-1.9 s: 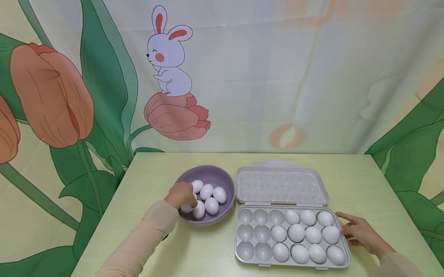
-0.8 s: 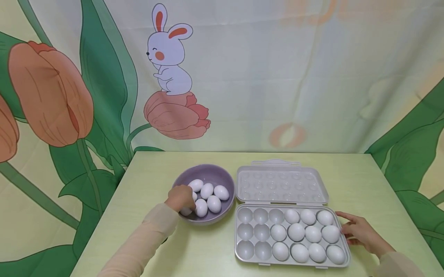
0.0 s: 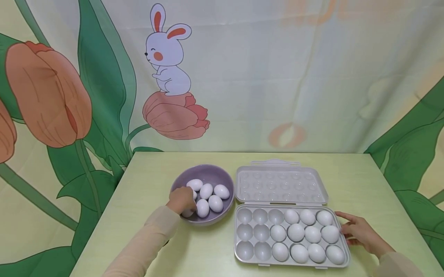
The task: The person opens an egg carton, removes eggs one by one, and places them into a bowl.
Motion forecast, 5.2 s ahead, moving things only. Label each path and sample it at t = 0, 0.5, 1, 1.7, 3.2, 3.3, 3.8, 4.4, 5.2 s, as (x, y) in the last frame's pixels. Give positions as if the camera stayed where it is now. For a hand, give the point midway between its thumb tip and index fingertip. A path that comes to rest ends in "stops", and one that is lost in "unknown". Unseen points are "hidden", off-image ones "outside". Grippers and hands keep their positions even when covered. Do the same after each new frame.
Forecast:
white egg: (277, 233) (277, 233) (277, 233) (277, 233) (278, 229) (276, 224) (252, 196) (215, 190) (204, 204)
left hand: (190, 197) (192, 197) (193, 195) (245, 200) (267, 220) (265, 217) (245, 193) (212, 187) (202, 197)

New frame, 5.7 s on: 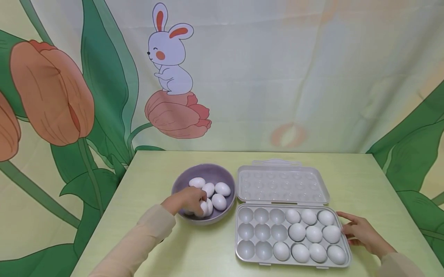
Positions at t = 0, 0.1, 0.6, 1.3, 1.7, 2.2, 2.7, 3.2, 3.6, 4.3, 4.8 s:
left hand: (200, 200) (199, 201) (198, 202) (196, 204) (197, 205) (199, 204) (216, 192) (253, 215) (269, 232) (273, 241) (275, 237)

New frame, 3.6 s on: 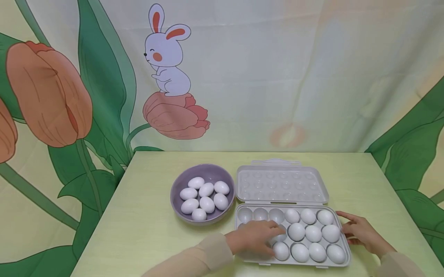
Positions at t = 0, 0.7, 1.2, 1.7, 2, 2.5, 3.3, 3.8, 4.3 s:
white egg: (281, 252) (282, 252) (283, 251) (276, 233) (257, 213) (232, 198) (216, 202) (215, 206) (215, 209)
left hand: (268, 232) (272, 241) (274, 237) (266, 220) (251, 203) (228, 190) (213, 193) (212, 198) (213, 200)

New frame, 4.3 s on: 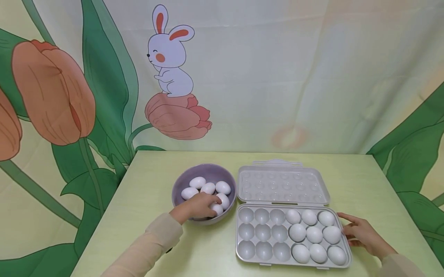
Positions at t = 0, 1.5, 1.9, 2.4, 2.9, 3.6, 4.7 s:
white egg: (300, 254) (300, 254) (300, 254) (300, 254) (300, 254) (301, 253) (296, 238)
left hand: (214, 200) (215, 202) (223, 193) (259, 207) (282, 232) (292, 246) (280, 229)

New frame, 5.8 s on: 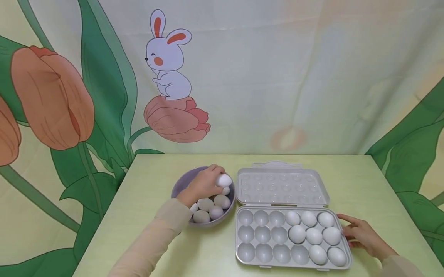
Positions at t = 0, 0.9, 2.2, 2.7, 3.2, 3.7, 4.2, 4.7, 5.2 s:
white egg: (223, 181) (212, 178) (214, 178) (213, 179) stops
left hand: (218, 176) (208, 174) (209, 174) (210, 175) (209, 175) (209, 176) (231, 164) (270, 194) (281, 210)

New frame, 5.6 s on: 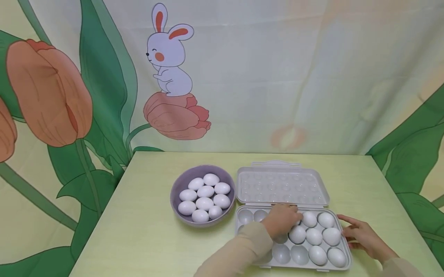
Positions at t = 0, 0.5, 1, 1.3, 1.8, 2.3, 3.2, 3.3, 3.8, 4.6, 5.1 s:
white egg: (295, 219) (295, 218) (294, 217) (292, 204) (264, 174) (231, 167) (209, 186) (209, 186) (211, 186) (214, 187) (214, 192)
left hand: (284, 212) (282, 210) (283, 209) (280, 198) (256, 171) (228, 163) (208, 180) (208, 180) (211, 180) (213, 180) (218, 174)

